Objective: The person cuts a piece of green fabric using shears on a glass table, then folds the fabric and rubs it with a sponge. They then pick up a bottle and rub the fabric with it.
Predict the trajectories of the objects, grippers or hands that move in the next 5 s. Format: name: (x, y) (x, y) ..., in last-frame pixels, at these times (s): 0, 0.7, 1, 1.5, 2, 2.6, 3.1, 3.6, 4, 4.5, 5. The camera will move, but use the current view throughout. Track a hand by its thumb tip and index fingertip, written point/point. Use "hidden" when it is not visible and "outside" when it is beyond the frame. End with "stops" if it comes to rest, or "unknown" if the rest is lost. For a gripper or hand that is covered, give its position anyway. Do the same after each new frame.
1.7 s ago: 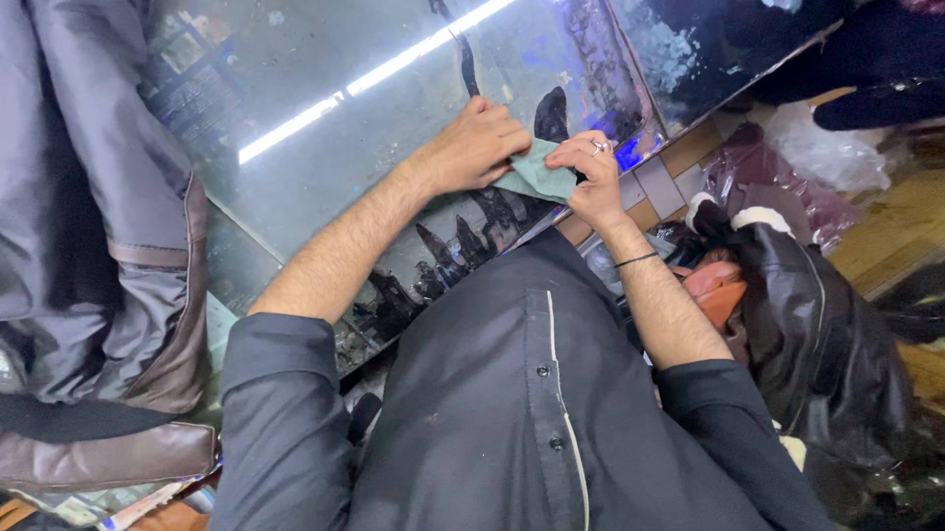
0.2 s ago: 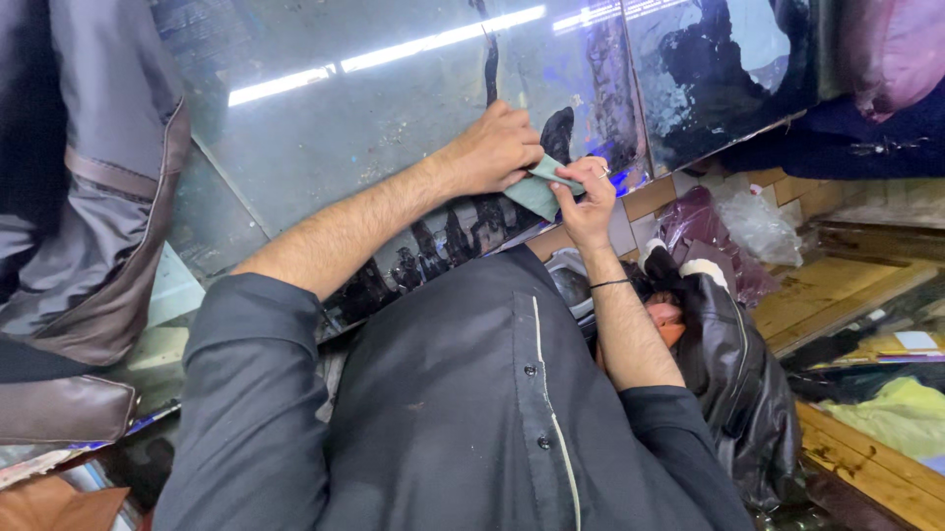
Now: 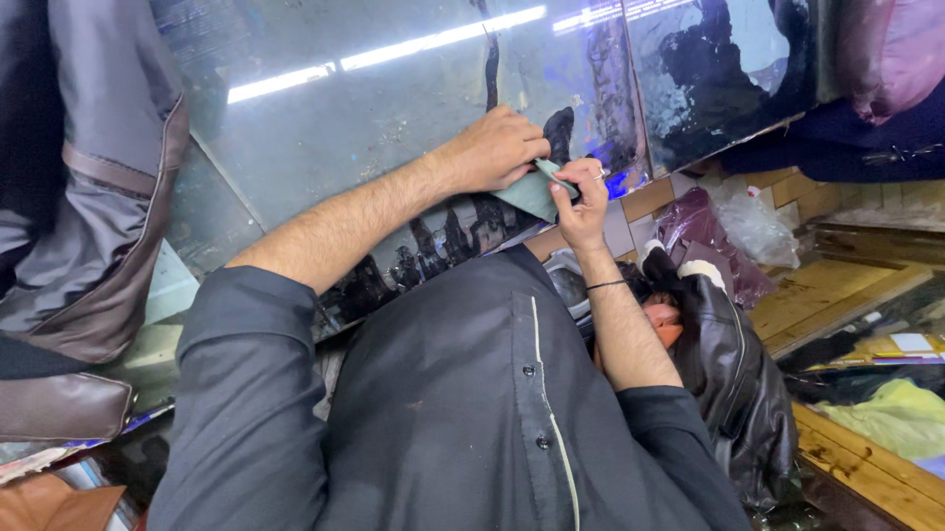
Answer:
green fabric piece: (534, 190) (539, 188) (541, 181) (531, 174) (533, 169) (528, 210) (524, 213) (519, 227) stops
left hand: (529, 173)/(537, 159) (517, 187)/(514, 182) (514, 191)/(519, 182) (498, 203)/(513, 180) (505, 198)/(525, 180) (511, 180)/(520, 170) (511, 196)/(518, 185) (510, 208)/(517, 198) (517, 209)/(523, 197) (529, 219)/(526, 205) (520, 216)/(532, 201)
right hand: (551, 184)/(557, 176) (546, 193)/(548, 188) (552, 197)/(544, 195) (525, 219)/(540, 196) (540, 206)/(538, 185) (549, 204)/(539, 189) (551, 211)/(536, 194) (544, 215)/(527, 199) (542, 211)/(535, 198) (537, 212)/(542, 207) (530, 224)/(548, 218)

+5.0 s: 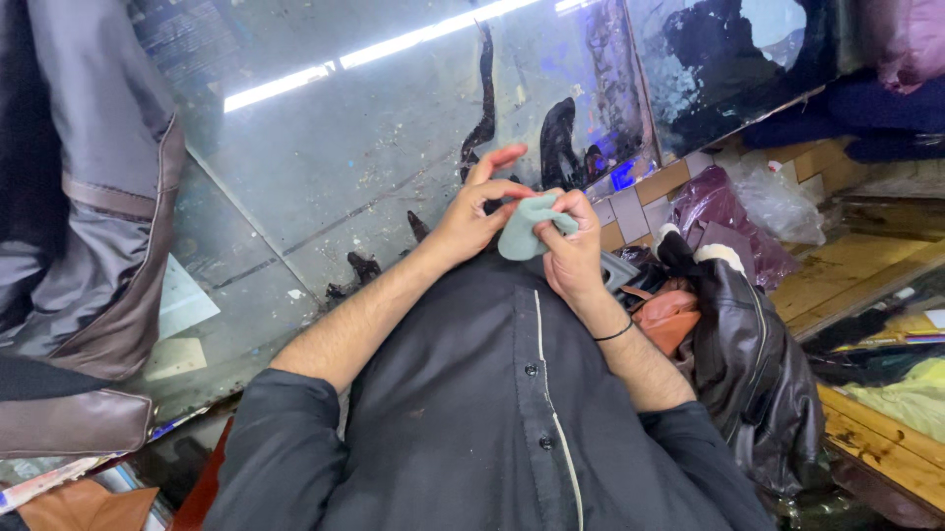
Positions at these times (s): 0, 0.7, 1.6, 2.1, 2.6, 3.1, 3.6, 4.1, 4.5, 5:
green fabric piece: (530, 224) (543, 184) (599, 159) (589, 150) (587, 144) (571, 134) (555, 111) (546, 100) (541, 97) (545, 92)
left hand: (525, 211)/(537, 196) (532, 192)/(526, 171) (595, 193)/(588, 171) (585, 185)/(581, 169) (593, 183)/(582, 166) (547, 157)/(560, 135) (545, 151)/(558, 137) (558, 160)/(562, 141) (551, 142)/(545, 124) (577, 162)/(579, 140)
right hand: (536, 220)/(554, 212) (635, 191)/(572, 158) (604, 179)/(625, 126) (606, 172)/(623, 145) (604, 168)/(618, 140) (593, 134)/(594, 121) (591, 145)/(575, 131) (590, 134)/(575, 132) (574, 128)/(569, 114) (571, 118)/(575, 100)

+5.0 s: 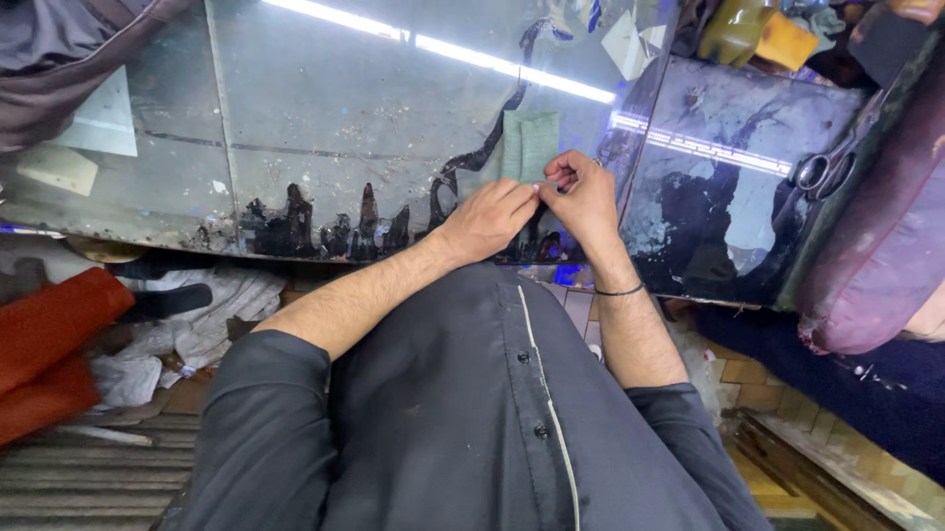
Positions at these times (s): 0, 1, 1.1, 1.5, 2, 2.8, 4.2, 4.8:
green fabric piece: (532, 148) (531, 145) (532, 144) (540, 149) (537, 178) (544, 179) (543, 175) (507, 216)
left hand: (524, 216)/(535, 198) (535, 198)/(533, 166) (537, 198)/(534, 166) (537, 196)/(537, 168) (524, 183)/(523, 166) (521, 178)/(532, 171) (528, 190)/(532, 161) (490, 235)/(491, 197)
right hand: (540, 185)/(551, 173) (536, 137)/(539, 119) (534, 137)/(537, 116) (541, 141)/(543, 124) (555, 184)/(540, 173) (561, 192)/(551, 175) (567, 183)/(561, 165) (522, 237)/(529, 217)

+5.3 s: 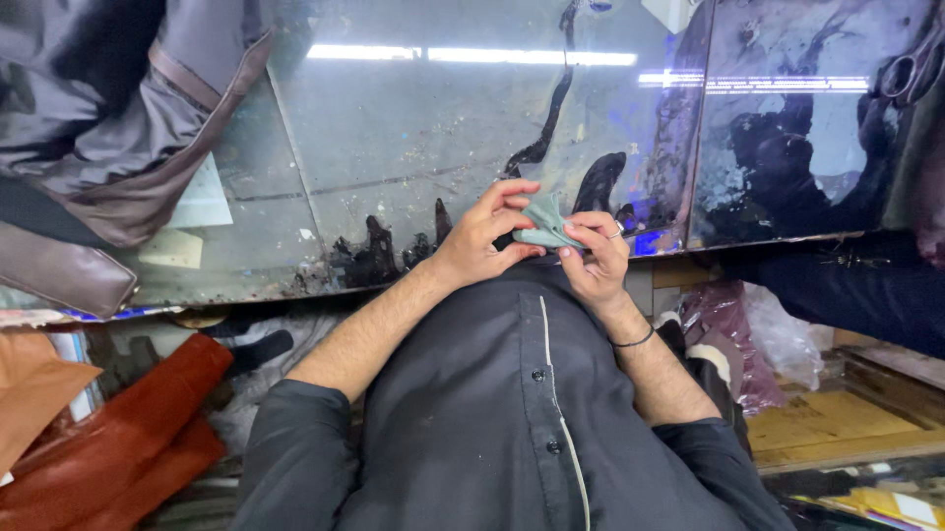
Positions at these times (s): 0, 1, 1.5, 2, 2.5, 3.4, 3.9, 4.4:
green fabric piece: (545, 224) (557, 240) (551, 236) (550, 231) (542, 226) (541, 229) (571, 214) (587, 220)
left hand: (538, 253)/(530, 227) (541, 262)/(546, 236) (535, 252)/(541, 235) (543, 244)/(543, 223) (546, 249)/(544, 209) (546, 230)/(537, 212) (569, 241)/(564, 181) (578, 256)/(583, 179)
right hand: (563, 242)/(569, 225) (561, 251)/(573, 231) (553, 254)/(561, 236) (555, 251)/(564, 239) (553, 244)/(561, 238) (544, 240)/(564, 225) (579, 216)/(587, 206) (612, 223)/(596, 202)

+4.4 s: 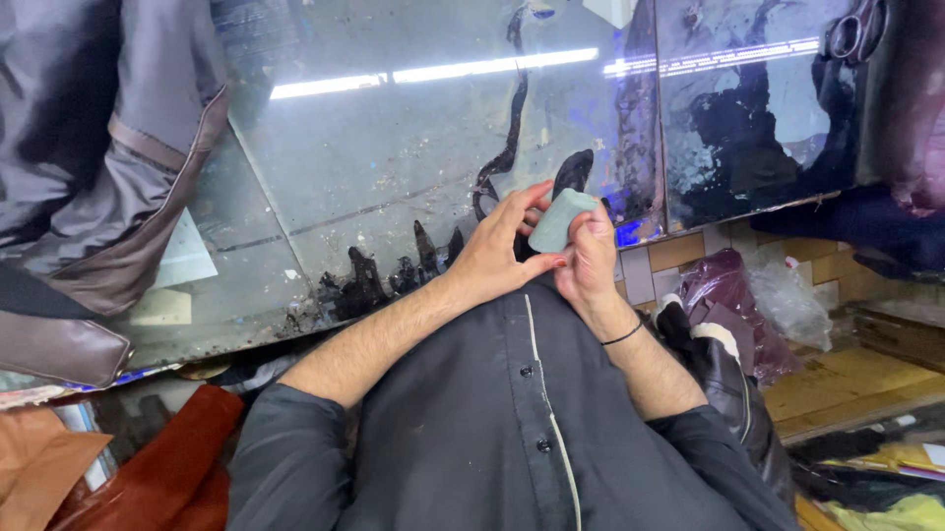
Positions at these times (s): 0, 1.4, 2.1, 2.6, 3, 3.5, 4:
green fabric piece: (560, 221) (843, 97) (843, 37) (774, 68) (770, 65) (795, 76) (771, 109)
plastic bottle with green cap: hidden outside outside outside outside (641, 36) (704, 138)
left hand: (556, 258)/(546, 183) (677, 169)/(691, 122) outside outside outside (670, 38)/outside (730, 195)/(738, 77)
right hand: (584, 220)/(566, 201) (852, 109)/(850, 95) (835, 54)/(853, 39) (770, 86)/(793, 59) (765, 83)/(788, 56) (791, 80)/(800, 69) (796, 122)/(753, 94)

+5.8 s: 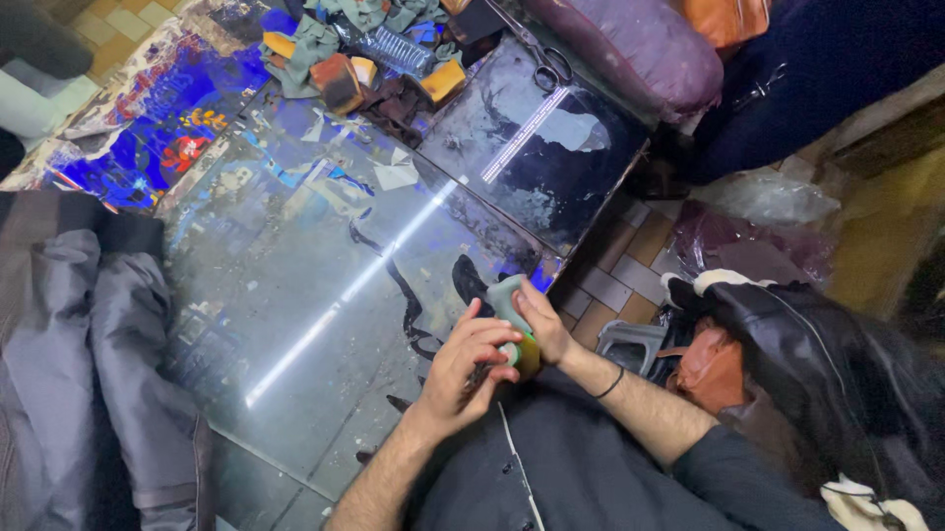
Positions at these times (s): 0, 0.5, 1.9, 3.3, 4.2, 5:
green fabric piece: (509, 299) (522, 283) (499, 288) (509, 229) stops
plastic bottle with green cap: (521, 353) (507, 331) (483, 338) (404, 331) (403, 340) (369, 319)
left hand: (516, 370)/(499, 358) (519, 361)/(515, 331) (509, 358)/(457, 318) (401, 332)/(369, 281) (403, 314)/(368, 269) (368, 286)/(320, 248)
right hand: (522, 294)/(501, 288) (537, 281)/(515, 274) (512, 282)/(493, 279) (515, 226)/(512, 216) stops

